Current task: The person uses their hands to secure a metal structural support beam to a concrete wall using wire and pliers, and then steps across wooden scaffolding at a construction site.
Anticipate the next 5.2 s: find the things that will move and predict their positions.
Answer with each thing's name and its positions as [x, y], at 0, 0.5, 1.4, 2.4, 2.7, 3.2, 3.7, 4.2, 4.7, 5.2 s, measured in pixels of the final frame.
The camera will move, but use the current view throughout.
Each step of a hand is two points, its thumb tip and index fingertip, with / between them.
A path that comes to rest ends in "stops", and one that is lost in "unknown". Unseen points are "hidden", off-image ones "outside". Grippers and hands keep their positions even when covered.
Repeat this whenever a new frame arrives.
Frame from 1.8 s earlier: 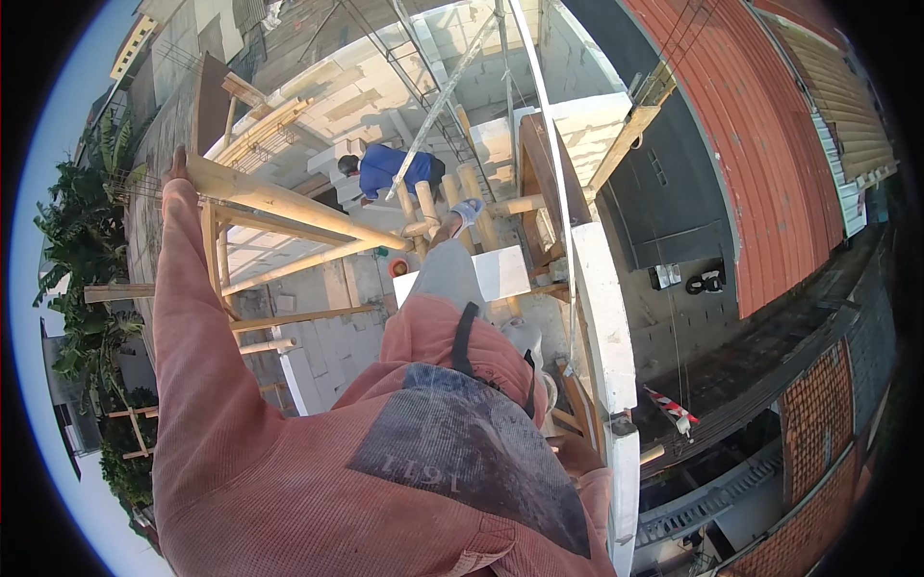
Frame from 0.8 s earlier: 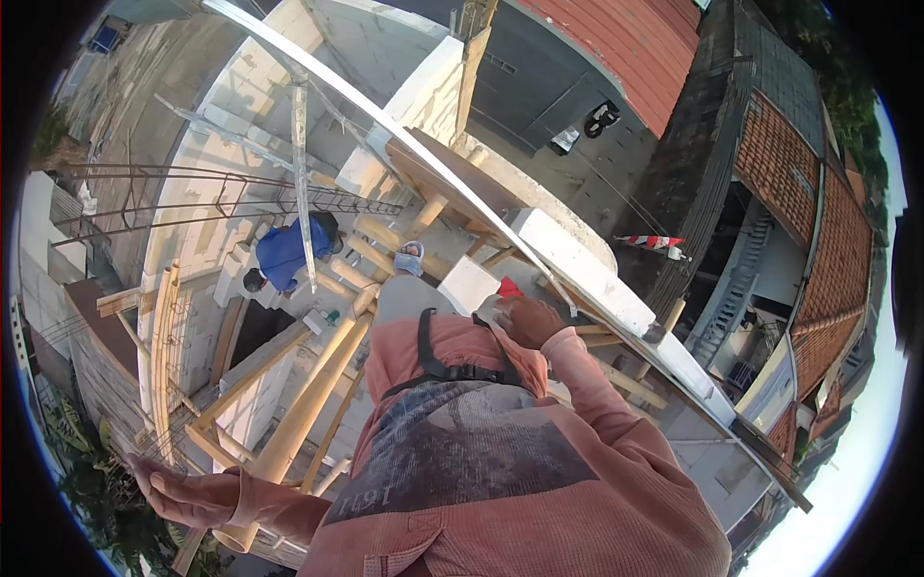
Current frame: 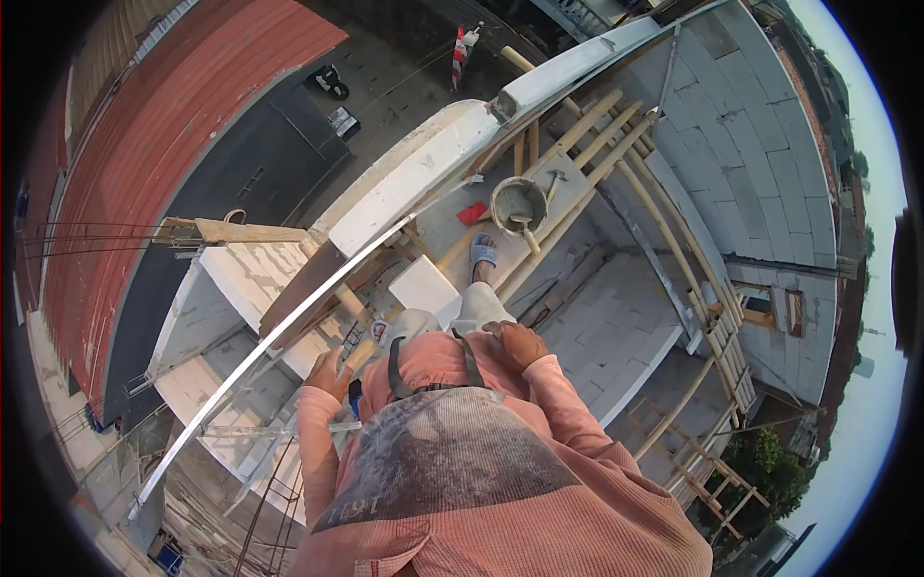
left hand: [350, 360]/[336, 343] [492, 220]/[474, 203] [499, 222]/[491, 222] [576, 117]/[563, 121] [602, 86]/[586, 90] [626, 54]/[616, 59] [644, 67]/[634, 76] [633, 9]/[624, 17] [657, 18]/[654, 21] [665, 30]/[666, 29]
right hand: [492, 336]/[490, 326] [562, 291]/[556, 292] [576, 354]/[575, 346] [679, 215]/[672, 219] [648, 247]/[642, 250] [692, 117]/[691, 125] [689, 96]/[691, 108] [698, 76]/[697, 82] [673, 110]/[668, 112] [672, 121]/[671, 118]

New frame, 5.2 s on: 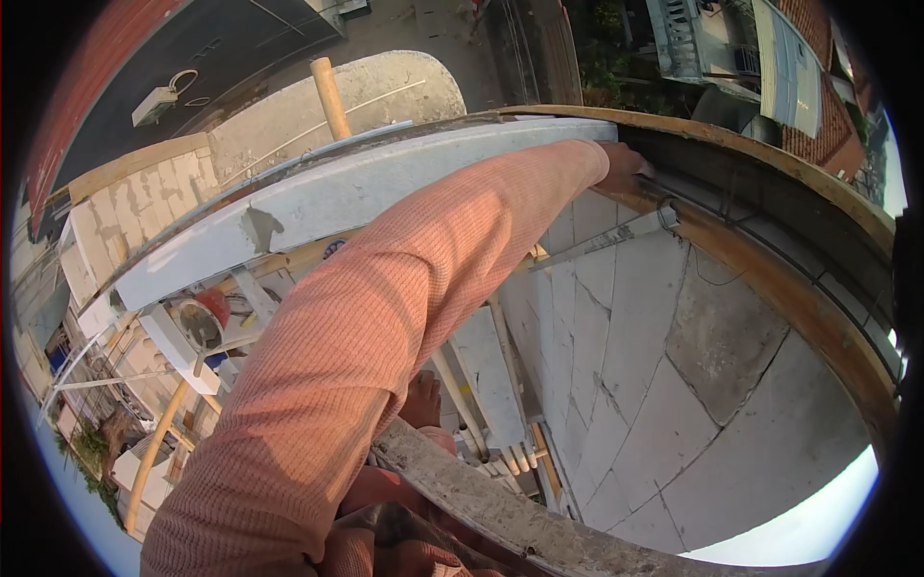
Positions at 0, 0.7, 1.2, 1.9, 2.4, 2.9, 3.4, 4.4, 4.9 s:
left hand: [633, 179]/[649, 172] [625, 163]/[634, 165] [622, 164]/[632, 166] [632, 177]/[642, 169] [636, 172]/[632, 162] [637, 178]/[636, 162] [638, 175]/[635, 165] [636, 169]/[640, 161] [629, 163]/[634, 170]

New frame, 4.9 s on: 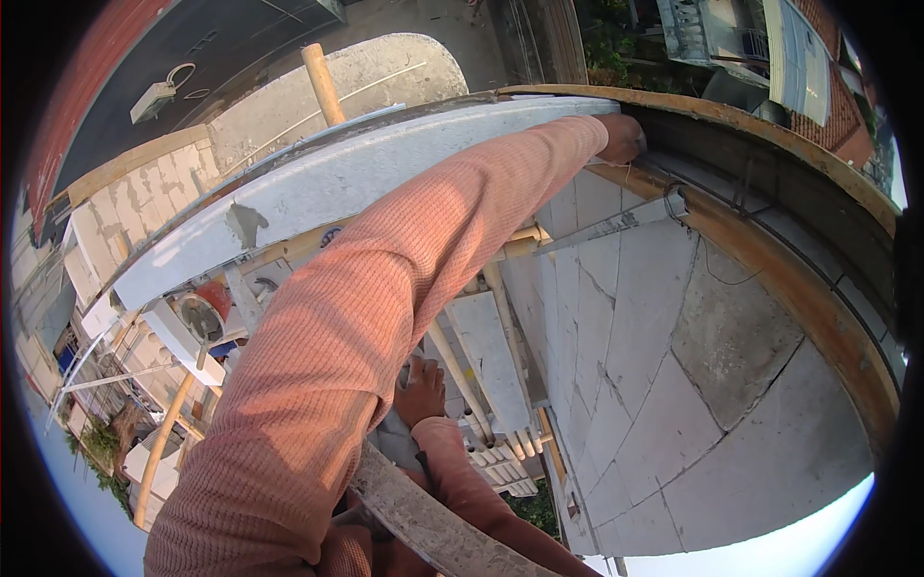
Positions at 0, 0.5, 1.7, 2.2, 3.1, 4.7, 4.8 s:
thin white string line: [627, 167] [621, 165] [622, 208] [627, 216] [659, 250] [699, 253] [698, 253]
left hand: [634, 146]/[640, 153] [628, 145]/[632, 143] [589, 187]/[602, 176] [596, 198]/[610, 191] [607, 170]/[616, 155] [674, 173]/[665, 173] [668, 173]/[659, 173]
right hand: [392, 372]/[412, 359] [388, 372]/[408, 359] [637, 244]/[630, 240] [648, 218]/[636, 207] [674, 281]/[674, 279] [727, 307]/[730, 292] [729, 309]/[732, 294]

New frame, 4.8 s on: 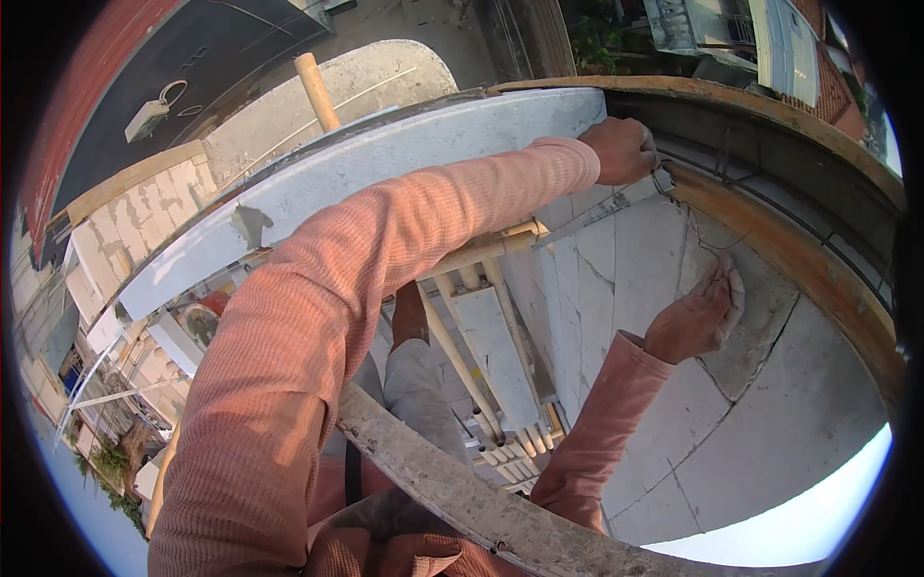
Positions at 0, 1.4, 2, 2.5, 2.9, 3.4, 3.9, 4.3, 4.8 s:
thin white string line: [693, 228] [654, 214] [656, 223] [640, 207] [651, 190] [674, 202] [678, 196] [699, 170] [645, 180]
left hand: [658, 154]/[650, 155] [666, 154]/[663, 159] [664, 156]/[661, 162] [663, 156]/[659, 159] [665, 154]/[662, 156] [656, 155]/[653, 153] [673, 155]/[669, 162] [691, 151]/[681, 152] [617, 142]/[595, 151]
right hand: [727, 280]/[730, 266] [680, 228]/[661, 222] [668, 235]/[666, 224] [656, 219]/[636, 212] [661, 203]/[642, 208] [702, 216]/[682, 217] [705, 219]/[693, 211] [722, 242]/[710, 237] [687, 256]/[671, 249]

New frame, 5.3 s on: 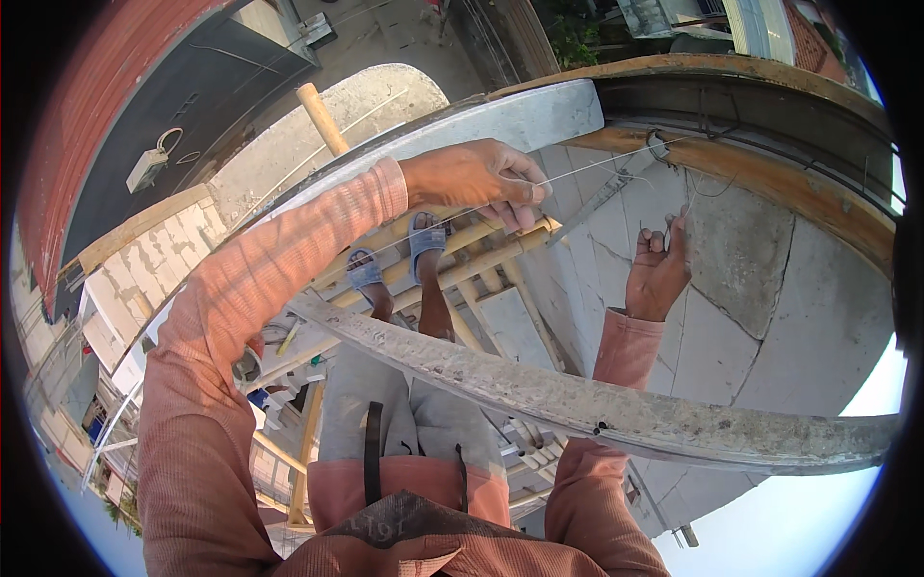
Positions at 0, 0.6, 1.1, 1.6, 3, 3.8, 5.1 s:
thin white string line: [606, 160] [629, 155] [608, 159] [543, 190] [590, 172] [613, 163] [729, 138]
left hand: [553, 190]/[540, 193] [592, 169]/[583, 168] [571, 145]/[563, 147] [367, 246]/[389, 247] [515, 196]/[522, 195] [553, 173]/[551, 180] [720, 138]/[724, 132]
right hand: [681, 218]/[681, 204] [658, 251]/[661, 235] [631, 229]/[642, 216] [630, 230]/[641, 217] [625, 243]/[629, 229] [622, 242]/[626, 229] [749, 99]/[742, 94]

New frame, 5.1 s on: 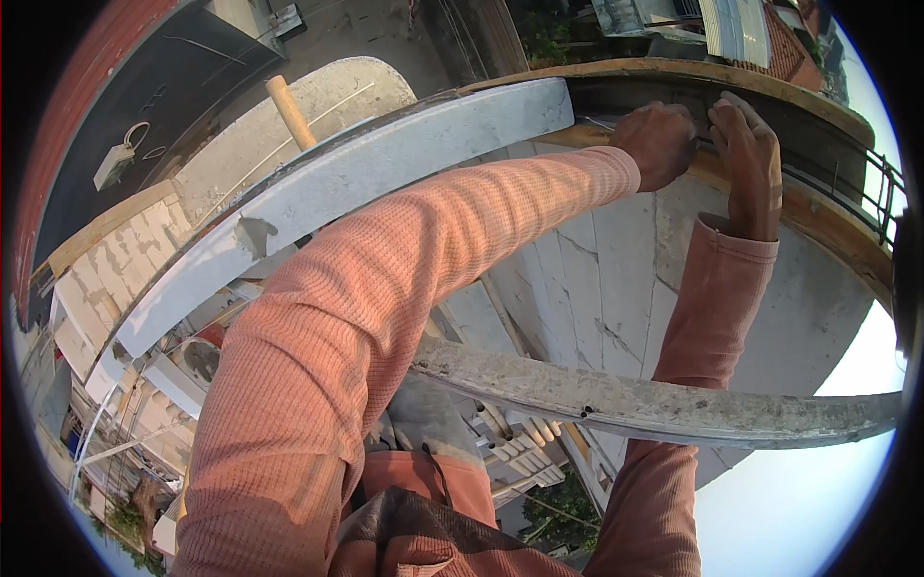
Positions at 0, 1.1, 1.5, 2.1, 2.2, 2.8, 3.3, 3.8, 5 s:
thin white string line: [700, 138] [689, 162] [717, 144] [673, 154] [674, 155] [675, 153] [677, 157] [678, 154] [572, 163]
left hand: [691, 138]/[696, 133] [707, 138]/[713, 137] [705, 131]/[716, 132] [692, 127]/[722, 135] [688, 126]/[719, 135] [696, 125]/[715, 126] [694, 132]/[705, 130] [720, 140]/[709, 127] [618, 103]/[596, 76]
right hand: [723, 103]/[716, 98] [764, 161]/[767, 140] [745, 152]/[745, 120] [743, 141]/[739, 135] [743, 142]/[738, 139] [739, 148]/[734, 141] [741, 148]/[735, 132] [727, 128]/[740, 121] [736, 133]/[728, 117]

